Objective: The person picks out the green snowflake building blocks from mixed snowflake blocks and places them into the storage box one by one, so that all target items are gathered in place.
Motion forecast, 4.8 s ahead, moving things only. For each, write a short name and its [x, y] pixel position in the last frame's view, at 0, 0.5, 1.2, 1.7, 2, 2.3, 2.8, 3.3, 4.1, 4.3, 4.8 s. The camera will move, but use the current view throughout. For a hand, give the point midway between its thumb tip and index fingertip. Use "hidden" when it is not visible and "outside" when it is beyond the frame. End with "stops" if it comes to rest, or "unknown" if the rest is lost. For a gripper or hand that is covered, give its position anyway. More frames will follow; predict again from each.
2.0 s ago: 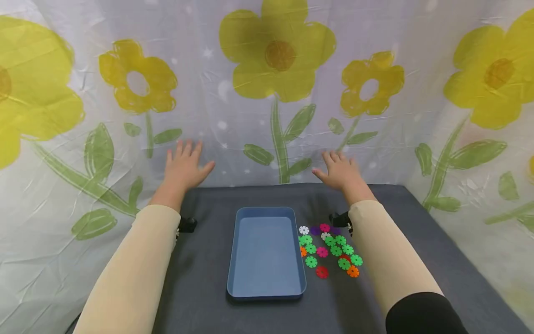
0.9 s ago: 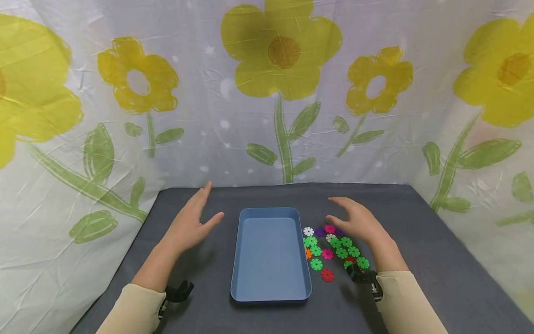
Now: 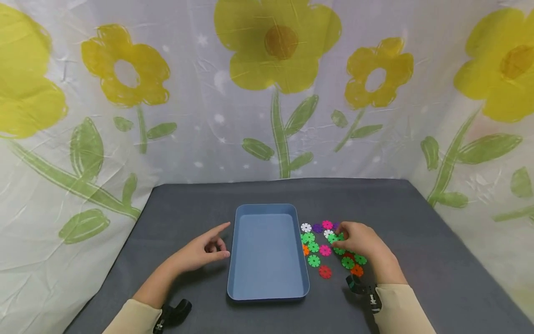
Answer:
green snowflake block: [333, 238] [332, 239] [328, 229] [307, 233] [292, 241] [278, 251] [259, 268] [249, 285] [243, 293] stops
right hand: [326, 240] [325, 240] [322, 230] [301, 234] [287, 241] [273, 252] [254, 269] [246, 284] [246, 280] [255, 264] [299, 227]

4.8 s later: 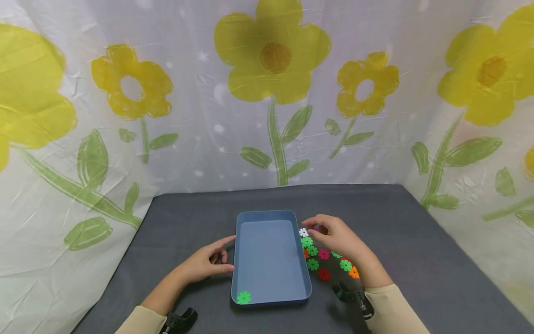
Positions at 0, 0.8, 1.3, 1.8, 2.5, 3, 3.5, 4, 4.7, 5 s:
green snowflake block: [340, 240] [341, 240] [342, 226] [315, 215] [270, 237] [251, 259] [246, 276] [245, 281] stops
right hand: [298, 229] [333, 241] [332, 227] [306, 217] [265, 238] [246, 259] [240, 275] [242, 266] [280, 225] [296, 222]

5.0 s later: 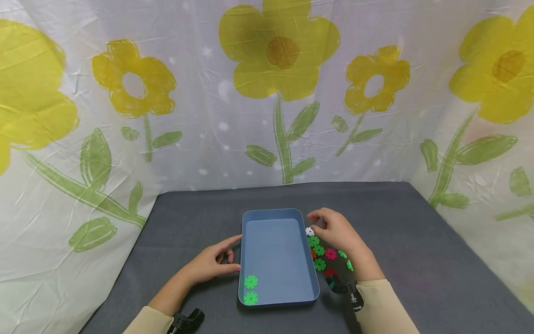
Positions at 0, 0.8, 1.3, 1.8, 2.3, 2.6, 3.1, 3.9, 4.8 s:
green snowflake block: [314, 241] [314, 241] [314, 241] [313, 240] [312, 238] [316, 224] [303, 217] [267, 231] [253, 267]
right hand: [302, 222] [306, 240] [307, 242] [303, 241] [305, 238] [310, 226] [299, 219] [263, 232] [249, 262]

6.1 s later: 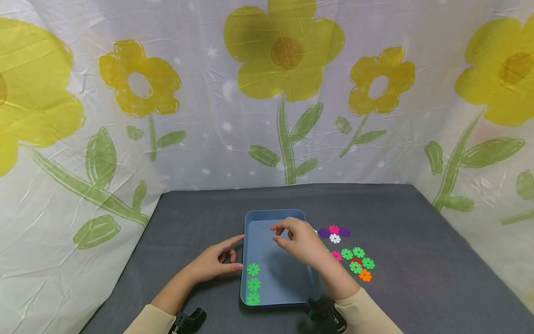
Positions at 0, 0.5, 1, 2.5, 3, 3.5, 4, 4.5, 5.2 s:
green snowflake block: [316, 242] [316, 242] [316, 242] [316, 224] [297, 219] [271, 223] [257, 238] [253, 251] [252, 257]
right hand: [266, 233] [301, 215] [314, 229] [311, 226] [292, 222] [267, 225] [252, 238] [248, 250] [251, 249]

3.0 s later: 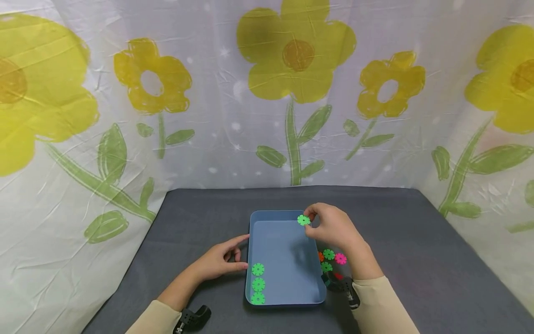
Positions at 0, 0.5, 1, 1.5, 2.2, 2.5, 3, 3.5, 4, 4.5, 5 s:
green snowflake block: [304, 220] [278, 223] [263, 238] [258, 250] [258, 257] stops
green snowflake block: [329, 254] [329, 254] [329, 254] [329, 254] [329, 254] [329, 254] [329, 254] [329, 254] [328, 253] [329, 248] [322, 229]
right hand: [298, 222] [274, 225] [258, 238] [254, 250] [257, 248] [266, 237] [296, 231] [319, 242] [321, 255] [321, 249] [315, 230]

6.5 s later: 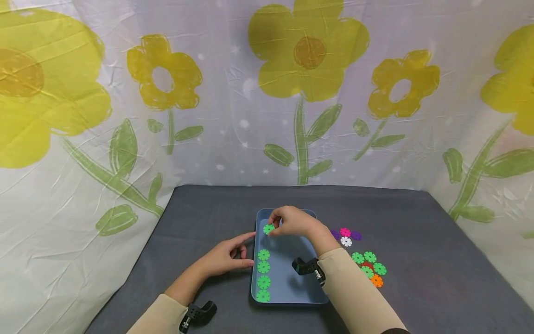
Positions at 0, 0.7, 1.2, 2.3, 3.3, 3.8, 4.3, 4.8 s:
green snowflake block: [269, 229] [264, 243] stops
green snowflake block: [333, 268] [333, 268] [333, 268] [333, 268] [332, 266] [335, 261] [338, 243] [319, 241]
right hand: [263, 230] [259, 241] [262, 236] [313, 227] [325, 266] [330, 261] [332, 245] [313, 242]

